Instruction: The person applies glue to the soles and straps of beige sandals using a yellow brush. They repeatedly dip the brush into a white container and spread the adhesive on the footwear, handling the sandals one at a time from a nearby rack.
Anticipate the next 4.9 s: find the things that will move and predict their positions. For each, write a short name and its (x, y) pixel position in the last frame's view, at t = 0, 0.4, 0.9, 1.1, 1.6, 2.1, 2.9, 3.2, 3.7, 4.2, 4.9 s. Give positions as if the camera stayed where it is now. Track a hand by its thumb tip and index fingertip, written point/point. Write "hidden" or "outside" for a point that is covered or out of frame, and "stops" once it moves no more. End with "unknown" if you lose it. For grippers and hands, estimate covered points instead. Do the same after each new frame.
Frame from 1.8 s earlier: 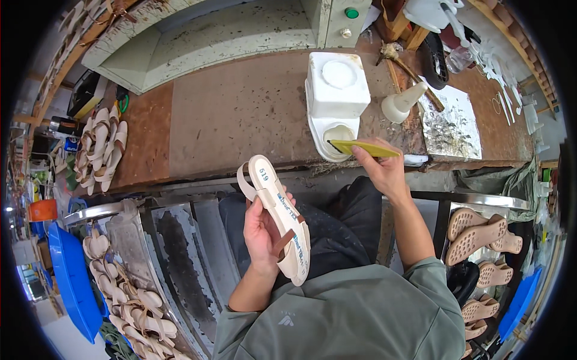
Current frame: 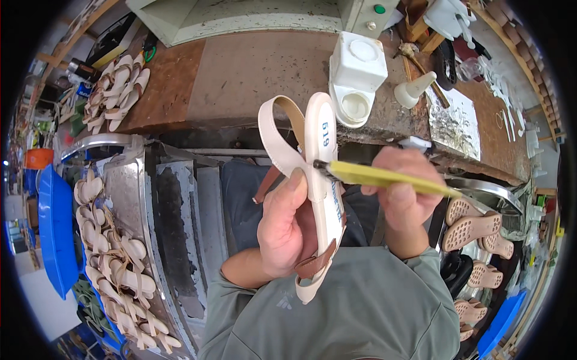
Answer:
beige sandal with brown strap: (320, 193) (321, 194) (327, 194) (330, 199) (330, 202) (329, 204) (275, 171) (245, 130) (248, 185) (242, 219) (238, 184)
yellow glue brush: (386, 178) (378, 213) (387, 234) (391, 242) (403, 246) (403, 209) (402, 181) (343, 185) (382, 163) (385, 236) (385, 205)
left hand: (286, 169)/(330, 163) (279, 163)/(314, 138) (289, 164)/(323, 143) (295, 167)/(327, 147) (296, 177)/(322, 149) (298, 188)/(326, 152) (238, 152)/(270, 114) (186, 133)/(208, 81) (305, 223)/(309, 210) (312, 235)/(317, 219) (311, 209)/(311, 187)
right hand: (389, 181)/(385, 166) (372, 221)/(377, 207) (382, 242)/(383, 228) (385, 250)/(386, 235) (398, 255)/(397, 241) (395, 216)/(399, 203) (407, 185)/(399, 177) (330, 183)/(324, 194) (370, 153)/(363, 167) (373, 254)/(371, 233) (371, 216)/(374, 195)

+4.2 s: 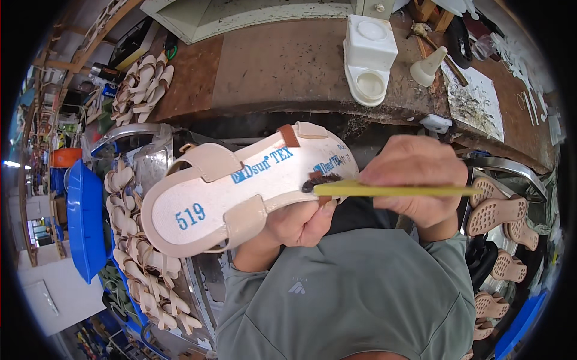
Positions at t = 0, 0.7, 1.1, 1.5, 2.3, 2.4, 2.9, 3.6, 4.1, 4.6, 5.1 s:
beige sandal with brown strap: (257, 183) (254, 151) (270, 100) (272, 98) (299, 118) (299, 124) (295, 141) (304, 142) (287, 144) (267, 147) (277, 137)
yellow glue brush: (389, 190) (392, 165) (396, 91) (392, 92) (383, 153) (386, 165) (392, 211) (405, 198) (409, 223) (404, 153) (396, 214)
left hand: (324, 199)/(328, 183) (323, 173)/(322, 153) (279, 102)/(285, 94) (281, 106)/(287, 98) (300, 165)/(325, 126) (299, 169)/(324, 134) (292, 186)/(319, 134) (301, 194)/(327, 152) (309, 218)/(317, 212) (311, 238)/(310, 225) (254, 196)/(287, 132)
right hand: (378, 210)/(374, 186) (378, 175)/(380, 155) (388, 91)/(387, 89) (385, 91)/(383, 93) (373, 162)/(373, 145) (376, 175)/(377, 158) (379, 221)/(384, 201) (396, 206)/(396, 191) (399, 238)/(400, 216) (396, 159)/(390, 147) (379, 220)/(378, 204)

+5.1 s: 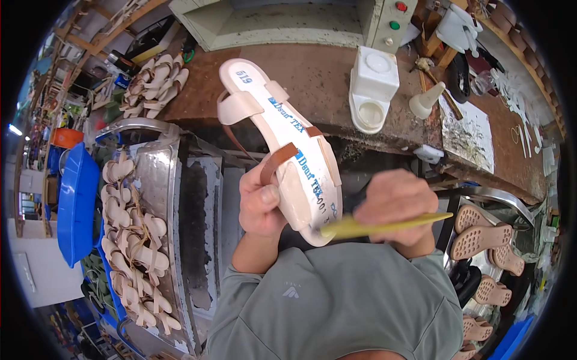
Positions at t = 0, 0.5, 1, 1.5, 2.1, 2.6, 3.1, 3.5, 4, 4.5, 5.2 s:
beige sandal with brown strap: (287, 148) (288, 185) (277, 159) (320, 150) (325, 148) (324, 163) (321, 181) (326, 181) (315, 176) (292, 177) (288, 177)
yellow glue brush: (384, 225) (365, 141) (392, 148) (385, 124) (378, 128) (380, 228) (414, 229) (403, 256) (403, 259) (362, 266) (443, 249)
left hand: (261, 197)/(296, 146) (241, 191)/(268, 185) (270, 187)/(266, 168) (322, 167)/(327, 154) (335, 171)/(342, 154) (335, 190)/(349, 168) (319, 210)/(325, 186) (311, 209)/(311, 187) (319, 207)/(317, 186) (322, 200)/(318, 180) (305, 199)/(297, 180)
right hand: (369, 229)/(369, 215) (351, 120)/(347, 139) (397, 125)/(383, 139) (378, 124)/(377, 119) (375, 125)/(370, 127) (376, 229)/(376, 219) (395, 238)/(397, 222) (397, 261)/(396, 254) (396, 241)/(396, 239) (355, 260)/(347, 257) (440, 266)/(447, 246)

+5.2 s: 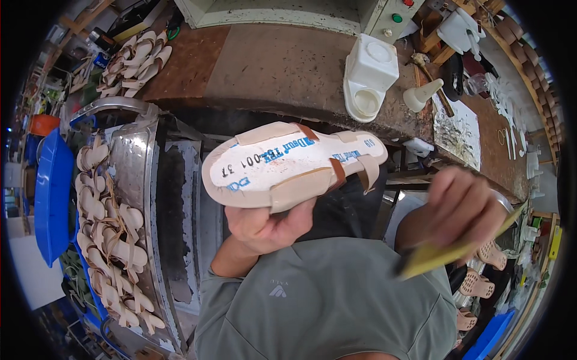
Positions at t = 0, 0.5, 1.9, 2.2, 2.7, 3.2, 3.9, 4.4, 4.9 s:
beige sandal with brown strap: (293, 164) (263, 140) (289, 106) (295, 108) (328, 111) (336, 135) (336, 142) stops
yellow glue brush: (458, 245) (374, 163) (383, 113) (386, 113) (395, 120) (402, 170) (411, 203) (413, 226) (415, 219)
left hand: (309, 189)/(305, 168) (234, 165)/(219, 135) (288, 121)/(293, 128) (293, 123)/(297, 133) (336, 159)/(328, 169) (347, 203)/(335, 205) (346, 213)/(331, 213) (344, 212)/(331, 212) (344, 219)/(330, 217)
right hand: (455, 262)/(462, 243) (360, 155)/(349, 166) (377, 112)/(376, 108) (378, 110)/(376, 109) (387, 124)/(387, 112) (392, 175)/(398, 162) (400, 210)/(405, 197) (401, 234)/(403, 222) (400, 231)/(407, 213)

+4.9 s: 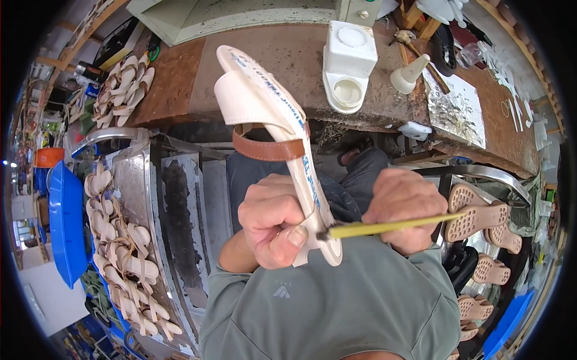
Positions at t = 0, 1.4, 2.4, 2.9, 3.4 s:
beige sandal with brown strap: (288, 153) (283, 163) (258, 163) (240, 167) (227, 95)
yellow glue brush: (391, 225) (390, 165) (371, 232) (327, 186) (311, 164)
left hand: (303, 231)/(296, 228) (303, 242)/(292, 242) (272, 239)/(280, 237) (237, 242)/(256, 235) (217, 144)/(233, 140)
right hand: (375, 239)/(381, 219) (378, 187)/(375, 158) (359, 254)/(354, 234) (311, 184)/(307, 171) (284, 152)/(284, 171)

